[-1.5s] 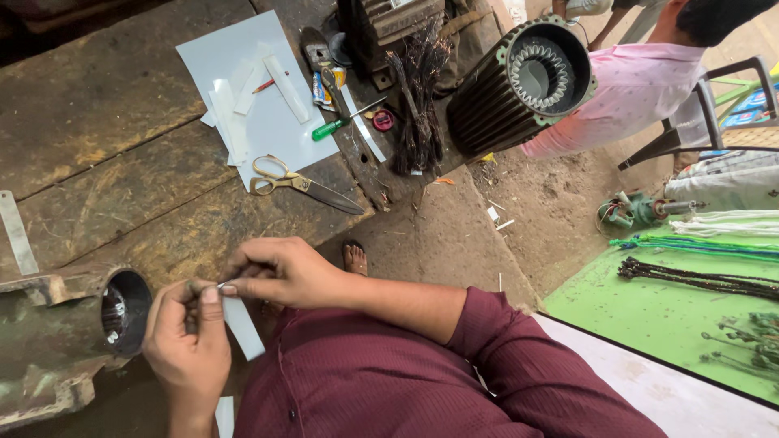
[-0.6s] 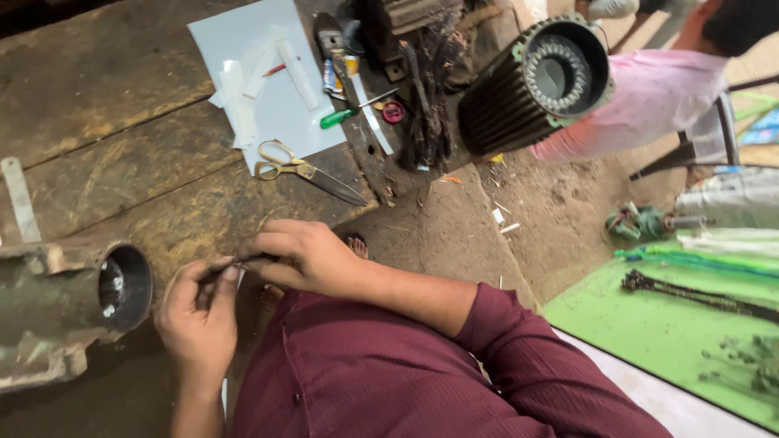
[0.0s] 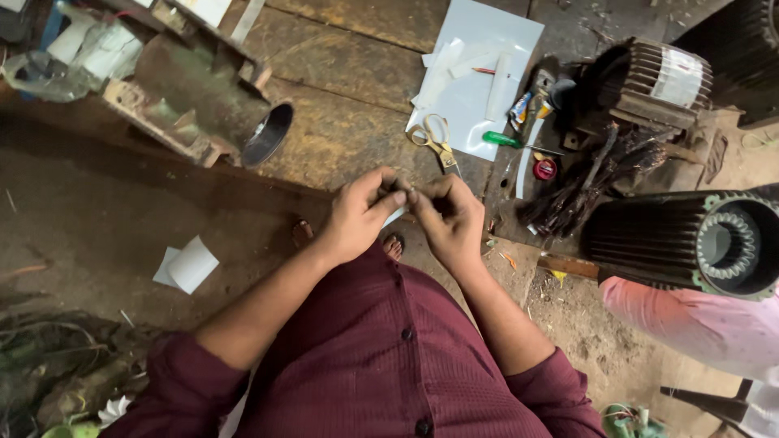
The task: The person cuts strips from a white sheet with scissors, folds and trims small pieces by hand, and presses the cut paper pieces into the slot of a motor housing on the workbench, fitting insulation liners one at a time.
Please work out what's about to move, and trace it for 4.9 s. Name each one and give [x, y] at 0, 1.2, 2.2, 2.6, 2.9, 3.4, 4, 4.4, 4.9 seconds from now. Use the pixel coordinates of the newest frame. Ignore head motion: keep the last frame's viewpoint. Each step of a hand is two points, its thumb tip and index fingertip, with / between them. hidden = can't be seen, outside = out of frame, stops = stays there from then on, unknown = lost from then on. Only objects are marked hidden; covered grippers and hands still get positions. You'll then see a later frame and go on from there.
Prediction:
gold-handled scissors: [443, 153] [384, 138] [377, 130] [361, 131] [369, 111] [361, 126] [369, 133] [380, 125] [377, 165]
white insulation paper strip: [396, 214] [286, 102] [267, 113] [276, 94] [287, 100] [280, 99] [279, 91] [282, 94] [294, 119]
left hand: [405, 194]/[406, 186] [309, 139]/[317, 123] [297, 127]/[306, 100] [294, 127]/[310, 100] [304, 122]/[315, 102] [309, 126]/[319, 105] [298, 134]/[311, 106] [304, 131]/[314, 113] [276, 157]/[282, 158]
right hand: [413, 194]/[423, 195] [335, 107]/[339, 96] [291, 69]/[305, 73] [288, 84]/[299, 78] [300, 73]/[314, 73] [298, 72]/[305, 62] [293, 92]/[305, 88] [309, 91]/[328, 97] [302, 108]/[307, 109]

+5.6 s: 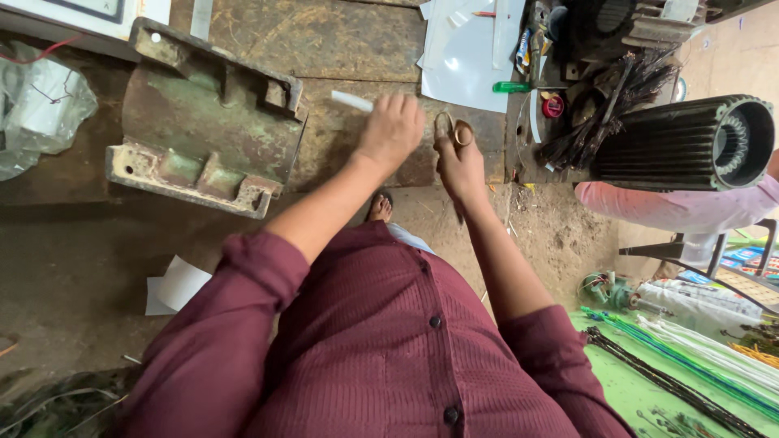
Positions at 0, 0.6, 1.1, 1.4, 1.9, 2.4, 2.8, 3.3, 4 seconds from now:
gold-handled scissors: [454, 146] [417, 150] [450, 118] [457, 114] [462, 119] stops
white insulation paper strip: [358, 102] [368, 123] [386, 139] [453, 160] [389, 182] [344, 155] [340, 154] [335, 154] hidden
left hand: [418, 117]/[416, 114] [395, 162]/[404, 139] [432, 158]/[444, 149] [443, 151]/[448, 139] [372, 221]/[360, 207] [302, 278]/[292, 273] [290, 279]/[276, 272] [294, 273]/[283, 265] [286, 276]/[275, 270]
right hand: [437, 129]/[446, 125] [411, 136]/[409, 128] [453, 120]/[476, 115] [469, 171]/[485, 142] [387, 191]/[386, 173] [334, 155]/[334, 142] [330, 154]/[329, 144] [333, 160]/[340, 135] [331, 161]/[341, 150]

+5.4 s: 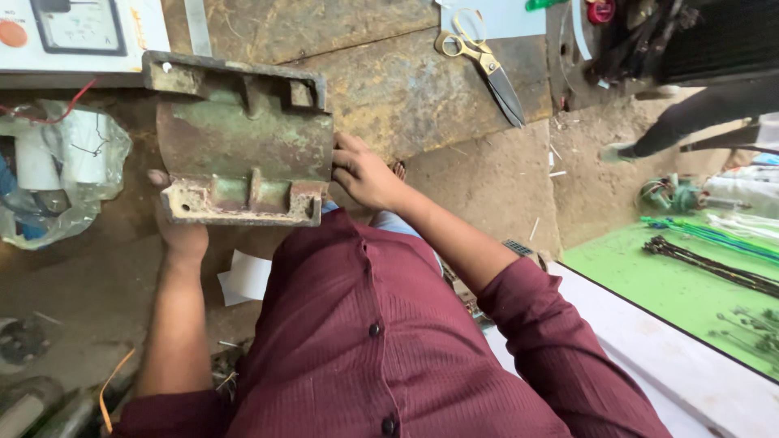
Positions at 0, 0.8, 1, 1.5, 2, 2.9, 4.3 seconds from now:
white insulation paper strip: hidden [444, 24] [482, 86] [584, 168] [615, 186] [590, 173] [540, 184]
left hand: [179, 169]/[197, 157] [254, 219]/[232, 219] [376, 223]/[368, 220] [555, 150]/[558, 134] [583, 162]/[584, 150] [560, 150]/[559, 135] [527, 168]/[529, 155]
right hand: [337, 175]/[327, 165] [442, 103]/[442, 72] [479, 153]/[471, 128] [622, 163]/[627, 142] [660, 186]/[668, 168] [635, 159]/[642, 140] [567, 187]/[569, 171]

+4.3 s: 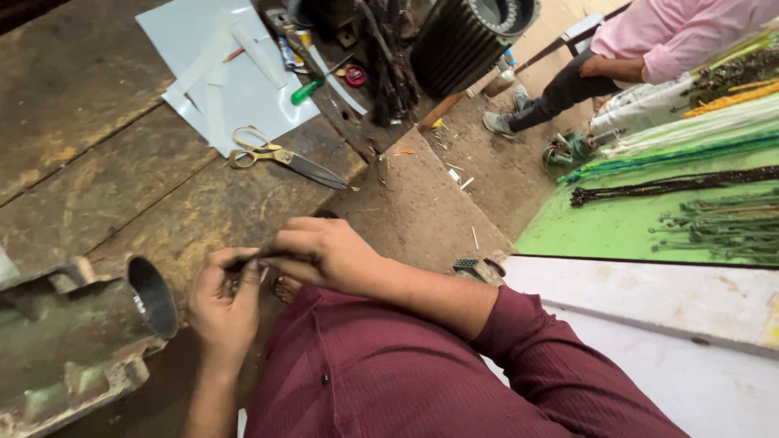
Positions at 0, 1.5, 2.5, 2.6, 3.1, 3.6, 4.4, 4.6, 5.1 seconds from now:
gold-handled scissors: [282, 156] [282, 156] [282, 156] [282, 156] [280, 143] [295, 160] [321, 171] [325, 162] [349, 155]
white insulation paper strip: [263, 273] [290, 254] [286, 250] [283, 246] [208, 214] [217, 199] [225, 223] [275, 202] [256, 182]
left hand: [257, 261]/[252, 251] [281, 244]/[281, 239] [266, 232]/[259, 224] [265, 229]/[258, 222] [264, 185]/[262, 183] [268, 211]/[256, 185] [269, 205]/[278, 193] [311, 239]/[304, 233] [261, 186]/[250, 176]
right hand: [275, 268]/[269, 255] [297, 244]/[287, 233] [288, 229]/[285, 221] [286, 227]/[286, 217] [236, 166]/[227, 131] [250, 181]/[253, 171] [260, 180]/[277, 199] [266, 178]/[263, 176] [277, 174]/[273, 168]

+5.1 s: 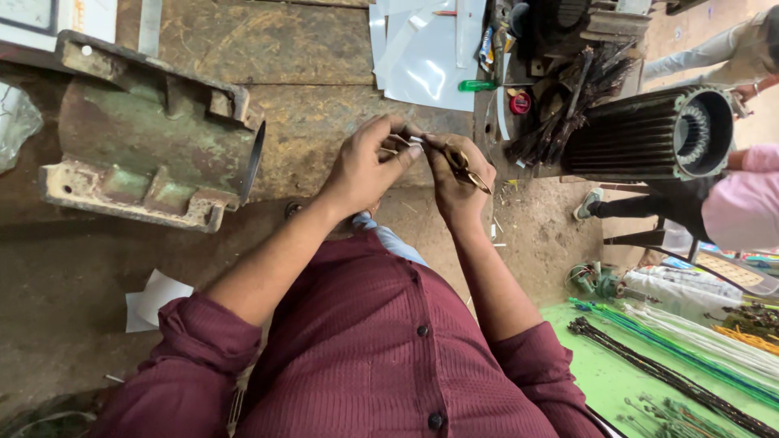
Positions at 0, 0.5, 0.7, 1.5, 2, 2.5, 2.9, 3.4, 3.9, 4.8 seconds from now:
gold-handled scissors: [460, 164] [420, 140] [396, 144] [385, 146] [426, 97] [451, 111] stops
white insulation paper strip: [411, 141] [352, 119] [340, 129] [345, 125] [410, 156] [393, 175] [305, 154] hidden hidden [282, 161]
left hand: [415, 148]/[411, 133] [392, 140]/[392, 137] [378, 180]/[382, 146] [383, 164]/[389, 142] [413, 134]/[422, 120] [374, 172]/[372, 172] [309, 239]/[304, 235] [261, 262]/[259, 258] [262, 263]/[260, 259] [256, 259]/[253, 254]
right hand: [431, 147]/[432, 140] [406, 134]/[420, 127] [388, 140]/[397, 131] [404, 132]/[401, 123] [466, 121]/[487, 86] [403, 189]/[403, 164] [308, 159]/[305, 147] [288, 160]/[288, 150] [286, 159]/[298, 143] [291, 167]/[297, 162]

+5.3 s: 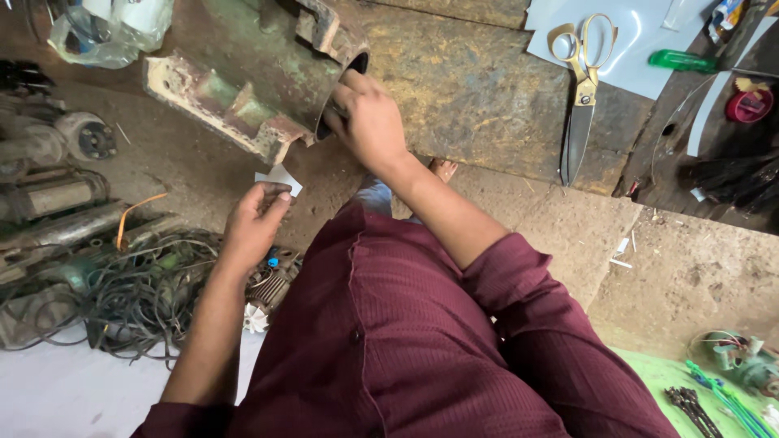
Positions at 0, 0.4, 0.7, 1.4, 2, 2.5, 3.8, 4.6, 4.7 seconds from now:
white insulation paper strip: hidden hidden hidden hidden hidden hidden [434, 271] [378, 263] [368, 257]
left hand: [286, 196]/[288, 189] [271, 184]/[272, 178] [188, 113]/[190, 105] [156, 12]/outside [171, 19]/outside [139, 38]/outside [426, 232]/[432, 223] [392, 214]/[394, 205] [376, 209]/[380, 199]
right hand: [333, 116]/[338, 99] [334, 118]/[345, 104] [336, 119]/[345, 110] [328, 117]/[331, 107] [329, 146]/[312, 109] [499, 40]/[527, 1] [444, 285]/[449, 273] [405, 249]/[416, 235] [387, 247]/[400, 232]

